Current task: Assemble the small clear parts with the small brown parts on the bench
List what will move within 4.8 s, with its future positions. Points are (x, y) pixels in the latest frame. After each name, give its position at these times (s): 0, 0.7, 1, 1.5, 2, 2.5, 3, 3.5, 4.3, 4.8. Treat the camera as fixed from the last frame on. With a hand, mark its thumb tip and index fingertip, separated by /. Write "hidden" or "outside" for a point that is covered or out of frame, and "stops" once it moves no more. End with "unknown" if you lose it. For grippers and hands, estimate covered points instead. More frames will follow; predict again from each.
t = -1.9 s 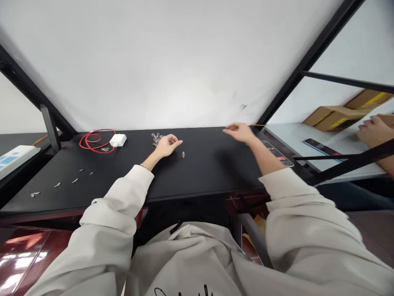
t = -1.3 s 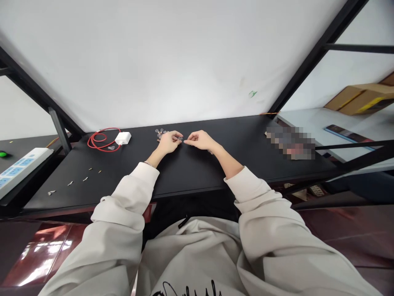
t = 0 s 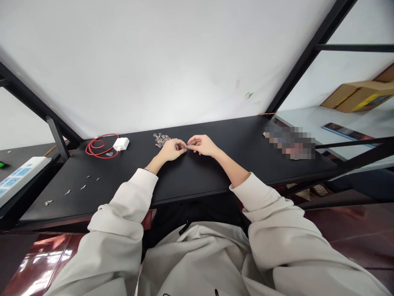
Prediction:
left hand: (185, 150)/(186, 148) (186, 147)/(185, 147) (185, 147)/(183, 147) (185, 147)/(183, 148) (187, 147)/(183, 148) (186, 148)/(184, 148) (183, 145)/(182, 145) (180, 143)/(179, 142) stops
right hand: (185, 148)/(188, 145) (187, 149)/(188, 147) (187, 149)/(187, 147) (250, 129)/(257, 123) unknown

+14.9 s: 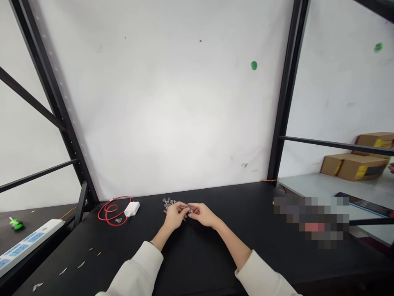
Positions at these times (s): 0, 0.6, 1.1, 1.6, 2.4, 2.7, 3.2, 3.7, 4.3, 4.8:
right hand: (188, 215)/(184, 207) (189, 209)/(185, 208) (190, 205)/(191, 216) (190, 207)/(186, 207) (190, 208)/(190, 210) (190, 208)/(190, 210) (189, 208)/(190, 209) (189, 208)/(189, 209) (189, 209)/(189, 211) (191, 207)/(191, 204)

